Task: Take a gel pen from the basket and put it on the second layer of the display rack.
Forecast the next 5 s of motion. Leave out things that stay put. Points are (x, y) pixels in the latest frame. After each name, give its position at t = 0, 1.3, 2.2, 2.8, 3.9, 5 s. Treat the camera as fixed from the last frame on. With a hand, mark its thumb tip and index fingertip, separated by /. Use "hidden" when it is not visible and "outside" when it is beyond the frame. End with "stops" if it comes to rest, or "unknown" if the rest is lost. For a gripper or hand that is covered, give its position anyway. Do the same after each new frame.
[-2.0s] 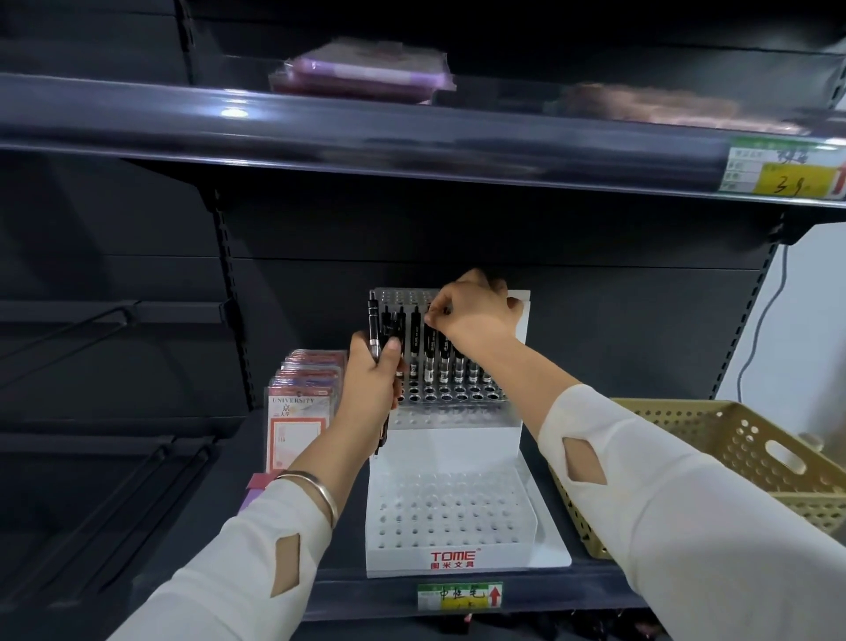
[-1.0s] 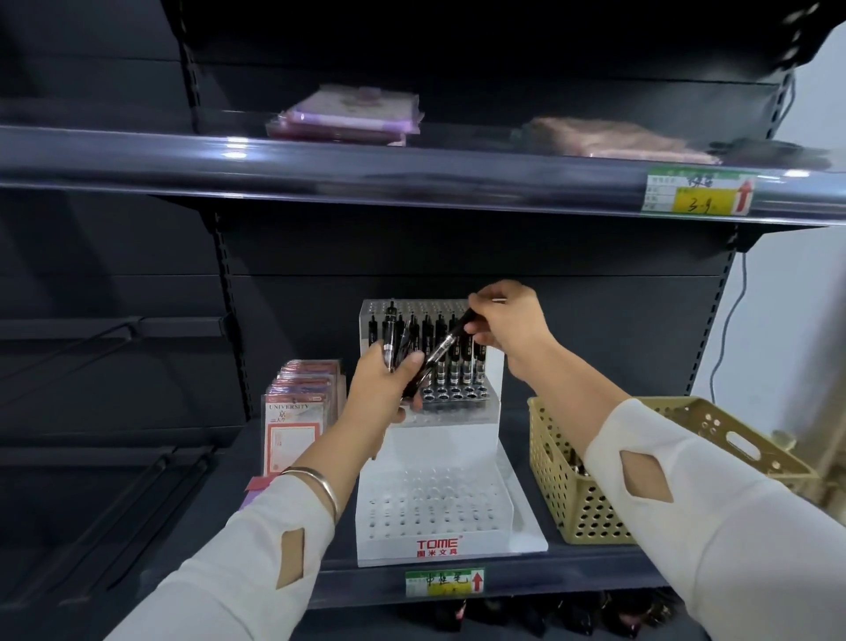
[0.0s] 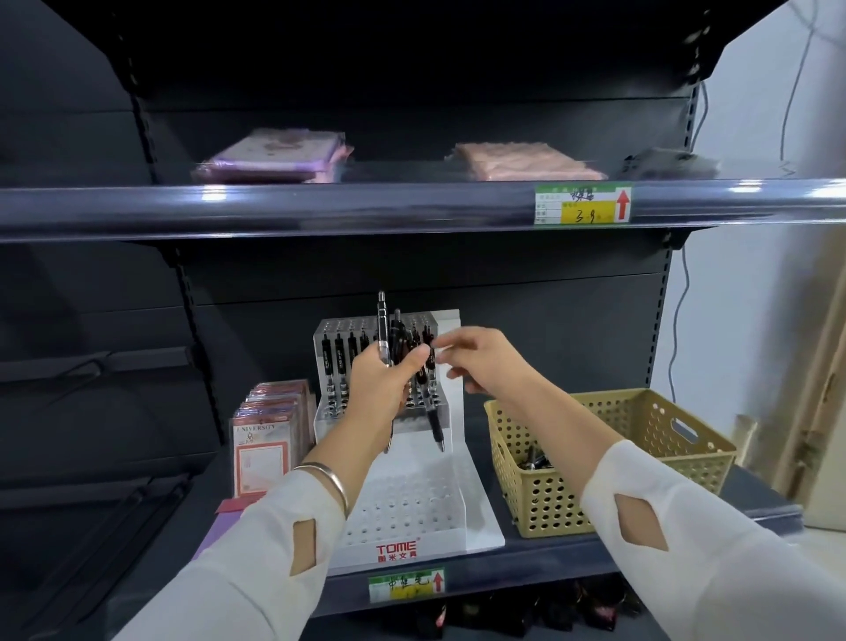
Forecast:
black gel pen: (428, 397) (351, 358) (351, 371) hidden hidden hidden
black gel pen: (383, 337) (313, 357) (310, 365) (309, 366) (296, 370) (305, 379)
left hand: (423, 344)/(408, 357) (326, 360)/(327, 364) (324, 369)/(328, 364) (326, 365)/(330, 363) (290, 375)/(291, 379) (303, 376)/(302, 373)
right hand: (446, 354)/(431, 346) (345, 308)/(352, 306) (343, 329)/(355, 335) (326, 328)/(331, 329) (326, 325)/(333, 327) (302, 329)/(304, 331)

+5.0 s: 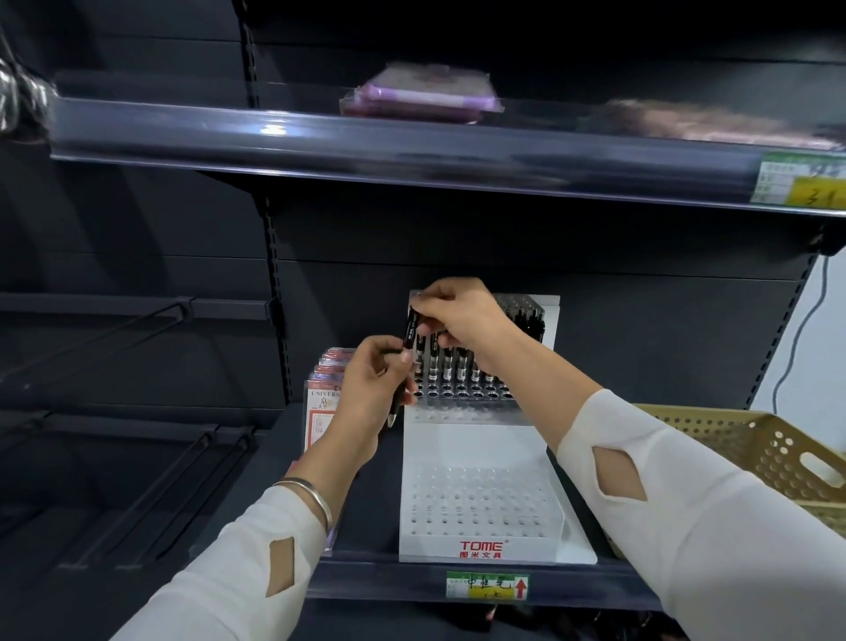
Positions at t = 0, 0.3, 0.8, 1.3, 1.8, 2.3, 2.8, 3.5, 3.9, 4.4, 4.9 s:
black gel pen: (406, 354) (426, 334) (419, 350) (420, 349) (420, 349) hidden hidden hidden hidden hidden hidden
bunch of black gel pens: hidden hidden hidden hidden hidden hidden (689, 478) (735, 401) (686, 419) (661, 402) (649, 399)
left hand: (407, 351)/(408, 347) (382, 352)/(389, 347) (406, 356)/(409, 345) (417, 361)/(411, 357) (608, 403)/(611, 400) (680, 443)/(682, 435) (694, 488)/(667, 462) (720, 409)/(709, 412) (704, 380)/(710, 393) (662, 345)/(667, 355) (665, 359)/(681, 372)
right hand: (411, 299)/(412, 302) (438, 273)/(436, 273) (414, 306)/(422, 312) (429, 300)/(432, 303) (635, 356)/(620, 349) (741, 432)/(724, 439) (730, 451)/(712, 455) (796, 387)/(795, 377) (779, 375)/(766, 381) (659, 393)/(648, 406) (651, 386)/(631, 388)

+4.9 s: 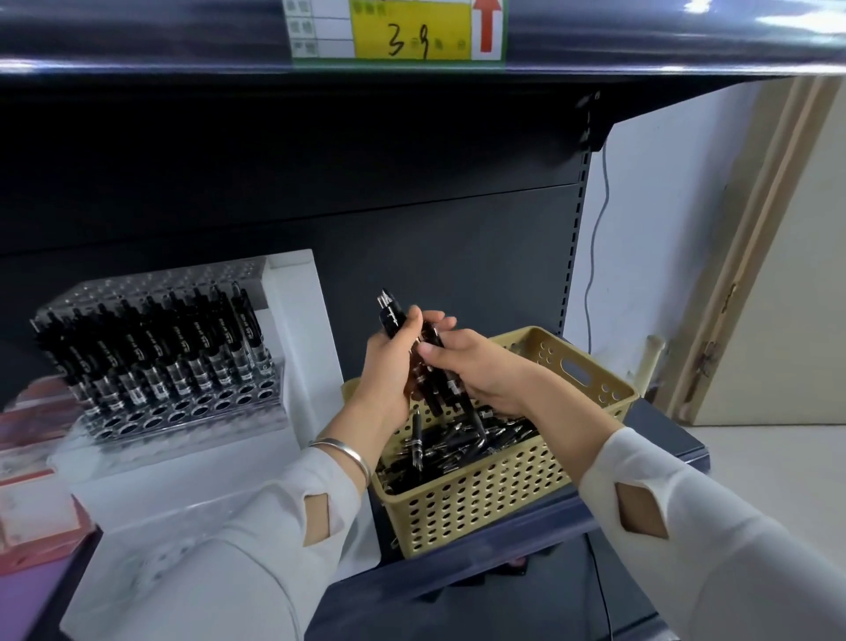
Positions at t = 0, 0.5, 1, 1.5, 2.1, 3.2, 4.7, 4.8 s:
bunch of black gel pens: (415, 357) (391, 341) (290, 353) (156, 401) (180, 419) (170, 425) (77, 459) (77, 461)
black gel pen: hidden (426, 310) (324, 316) (222, 329) (212, 347) (227, 349) hidden hidden
left hand: (421, 306)/(443, 317) (428, 325)/(423, 339) (338, 322)/(325, 339) (171, 333)/(169, 365) (186, 355)/(188, 348) (188, 365)/(202, 363) (93, 357)/(112, 357) (98, 359)/(118, 364)
right hand: (412, 343)/(403, 346) (416, 273)/(418, 293) (352, 233)/(347, 241) (248, 254)/(235, 252) (220, 261)/(223, 261) (239, 272)/(264, 306) (132, 288)/(125, 302) (109, 294)/(79, 314)

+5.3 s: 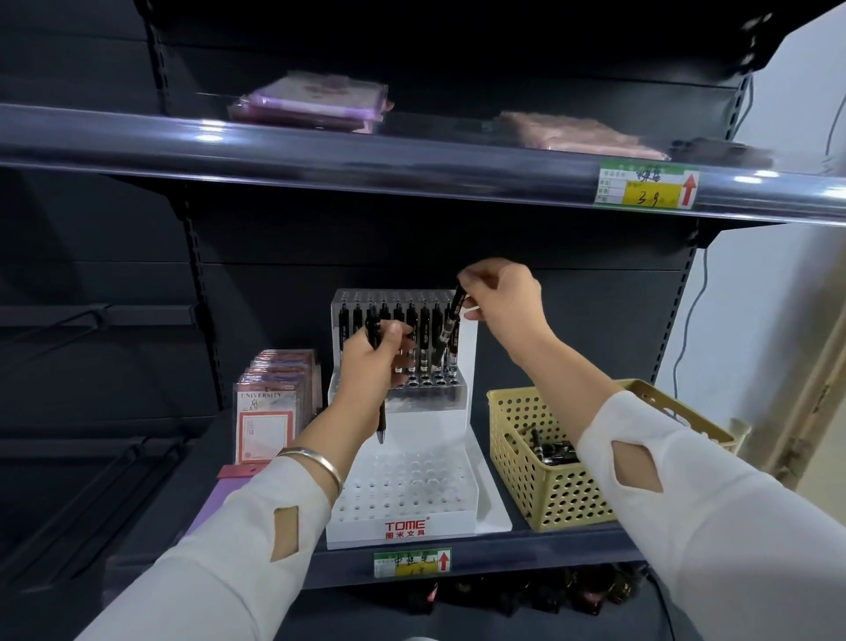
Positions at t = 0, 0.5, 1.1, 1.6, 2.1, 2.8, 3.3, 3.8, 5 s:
black gel pen: (449, 324) (443, 344) (440, 344) hidden hidden hidden hidden hidden hidden
black gel pen: (378, 377) (396, 373) (405, 377) (429, 354) (436, 330) (426, 343) (428, 345) hidden hidden
left hand: (395, 321)/(410, 329) (409, 319)/(408, 333) (407, 331)/(420, 342) (424, 333)/(437, 336) (388, 329)/(401, 322) (416, 349)/(418, 337) (421, 361)/(423, 352) (566, 414)/(570, 410) (582, 435)/(591, 425)
right hand: (469, 274)/(461, 271) (445, 297)/(444, 301) (440, 309)/(443, 307) (449, 295)/(439, 297) (450, 274)/(445, 275) (423, 308)/(429, 310) (465, 303)/(463, 305) (616, 417)/(610, 428) (615, 432)/(606, 438)

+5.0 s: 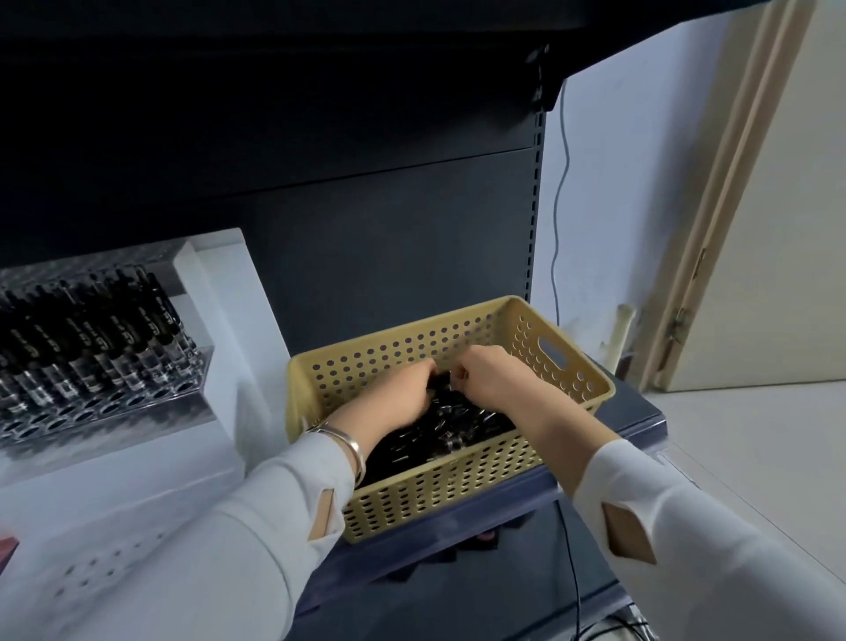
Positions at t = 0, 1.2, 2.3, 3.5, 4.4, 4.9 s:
bunch of black gel pens: (438, 390) (458, 406) (436, 322) (320, 271) (185, 388) (80, 394)
pair of black gel pens: hidden hidden hidden (368, 309) (278, 278) (165, 298)
left hand: (421, 391)/(437, 372) (468, 429)/(441, 405) (439, 345)/(418, 339) (321, 268)/(343, 277) (215, 383)/(221, 410) (105, 390)/(121, 407)
right hand: (461, 377)/(454, 385) (514, 345)/(491, 343) (481, 325)/(470, 320) (345, 331)/(344, 349) (220, 293)/(237, 300) (124, 330)/(148, 339)

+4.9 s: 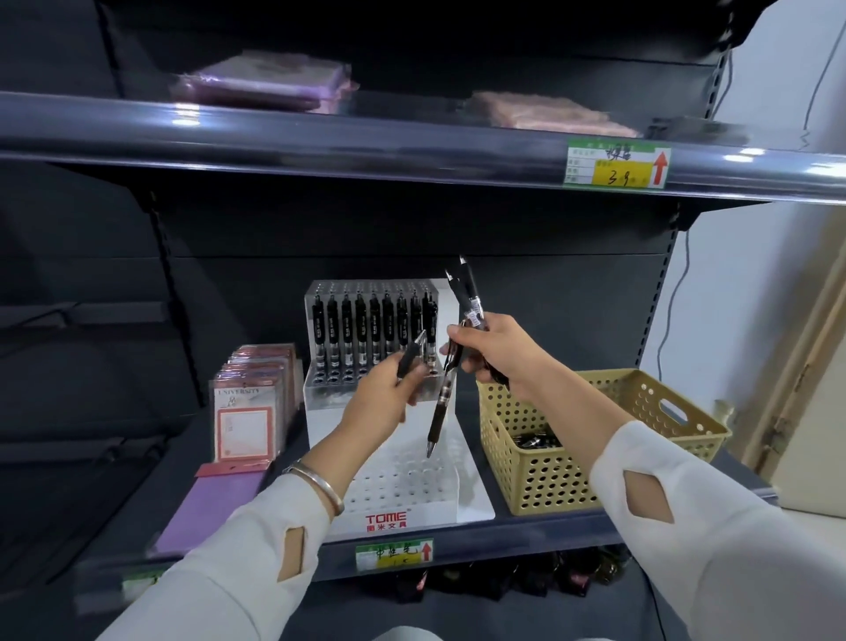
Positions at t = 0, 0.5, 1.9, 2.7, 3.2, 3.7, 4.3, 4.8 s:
bunch of black gel pens: (410, 359) (425, 390) (463, 415) (432, 347) (467, 396) (444, 424) (455, 410) (405, 396)
pair of black gel pens: (475, 315) (463, 340) (513, 328) (498, 378) (496, 414) (491, 367) (473, 397) hidden
left hand: (424, 361)/(427, 373) (430, 401)/(420, 391) (491, 361)/(504, 377) (449, 342)/(456, 343) (478, 405)/(472, 419) (475, 385)/(476, 396) (480, 377)/(487, 385) (434, 374)/(434, 372)
right hand: (447, 328)/(457, 336) (442, 372)/(449, 374) (480, 337)/(478, 346) (477, 388)/(481, 404) (486, 432)/(502, 429) (497, 336)/(492, 344) (473, 357)/(471, 362) (439, 327)/(434, 321)

